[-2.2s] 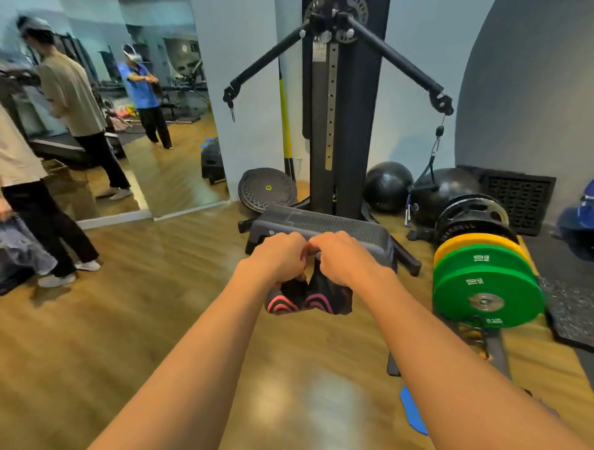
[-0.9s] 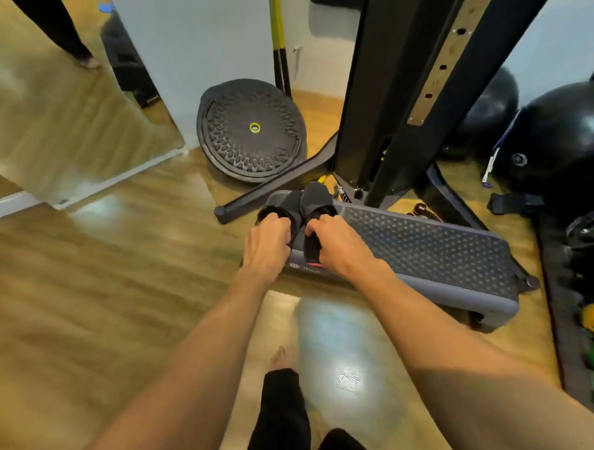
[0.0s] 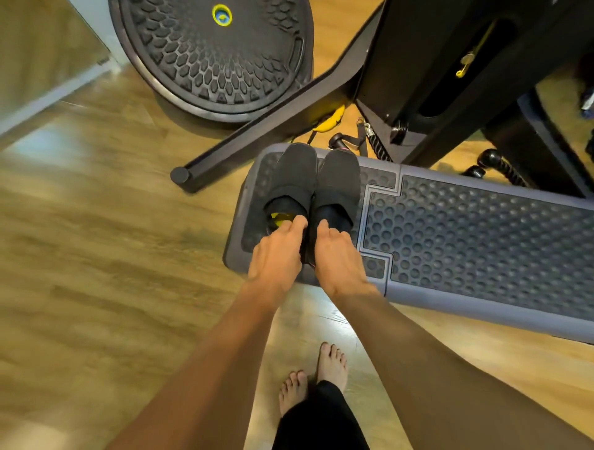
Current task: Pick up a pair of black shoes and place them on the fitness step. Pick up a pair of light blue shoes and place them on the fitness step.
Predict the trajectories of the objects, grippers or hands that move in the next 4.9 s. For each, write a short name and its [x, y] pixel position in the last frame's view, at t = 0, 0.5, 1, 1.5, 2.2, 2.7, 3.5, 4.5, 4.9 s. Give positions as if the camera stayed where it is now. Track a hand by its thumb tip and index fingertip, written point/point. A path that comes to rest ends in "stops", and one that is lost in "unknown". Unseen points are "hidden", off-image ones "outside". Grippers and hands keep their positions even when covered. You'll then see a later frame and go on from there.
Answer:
black slip-on shoe with pink sole markings: [290, 195] [289, 193] [299, 181] [299, 181] hidden hidden hidden hidden hidden
black slip-on shoe with pink sole markings: [336, 197] [334, 197] [350, 185] [350, 185] hidden hidden hidden hidden hidden
left hand: [292, 249]/[303, 226] [284, 236]/[283, 226] [326, 213]/[318, 210] unknown
right hand: [324, 258]/[326, 216] [322, 252]/[310, 232] [340, 224]/[335, 200] unknown

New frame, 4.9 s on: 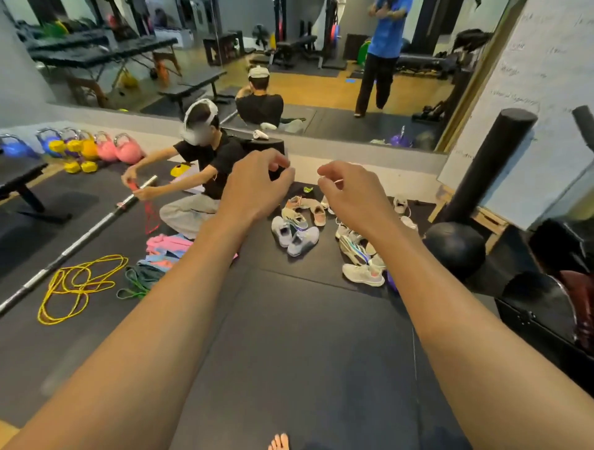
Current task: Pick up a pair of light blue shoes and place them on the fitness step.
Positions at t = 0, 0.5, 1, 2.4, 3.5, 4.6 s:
light blue sneaker: [281, 231] [281, 231] [281, 231] [281, 230] [279, 229] [262, 108]
light blue sneaker: [303, 241] [303, 241] [303, 241] [318, 231] [306, 242] [292, 98]
left hand: [292, 165]/[291, 161] [283, 125]/[283, 127] [287, 160]/[287, 163] [290, 239]/[287, 240] [282, 228]/[280, 229] [278, 87]/[271, 89]
right hand: [322, 175]/[315, 169] [300, 134]/[298, 132] [294, 167]/[292, 168] [318, 223]/[317, 226] [299, 242]/[302, 241] [272, 85]/[289, 81]

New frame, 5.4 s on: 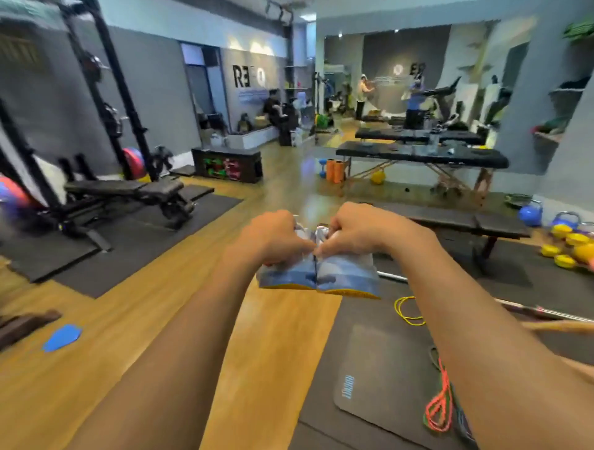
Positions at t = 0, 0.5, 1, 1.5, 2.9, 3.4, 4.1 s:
light blue sneaker: [288, 264] [20, 271] outside outside outside outside outside
light blue sneaker: [346, 269] [87, 249] outside outside outside outside outside
left hand: [316, 247]/[291, 252] [52, 254]/[38, 269] outside outside outside outside outside
right hand: [310, 255]/[337, 253] [53, 256]/[94, 247] outside outside outside outside outside

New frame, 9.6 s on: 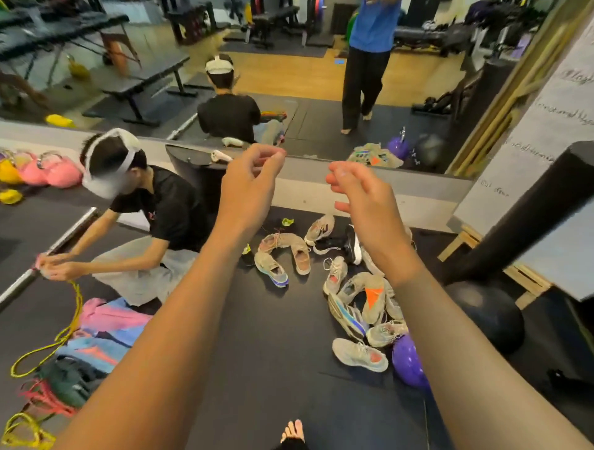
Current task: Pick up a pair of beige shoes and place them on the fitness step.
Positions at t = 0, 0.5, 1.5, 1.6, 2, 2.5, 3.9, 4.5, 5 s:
beige sneaker with peach accents: [277, 241] [277, 241] [277, 241] [277, 241] [276, 240] [269, 224] [272, 247] [238, 166] [41, 316]
beige sneaker with peach accents: [300, 254] [300, 254] [300, 254] [300, 252] [297, 247] [301, 240] [297, 254] [273, 164] [115, 247]
left hand: [279, 151]/[287, 152] [284, 136]/[287, 139] [286, 238]/[286, 239] [284, 239]/[284, 239] [275, 248]/[273, 242] [263, 233]/[266, 230] [275, 238]/[275, 235] [248, 148]/[241, 142] [40, 263]/[32, 246]
right hand: [340, 167]/[326, 162] [303, 150]/[303, 150] [294, 256]/[302, 245] [296, 255]/[301, 247] [300, 245]/[300, 240] [304, 240]/[305, 235] [293, 247]/[296, 246] [260, 163]/[266, 154] [67, 266]/[69, 251]

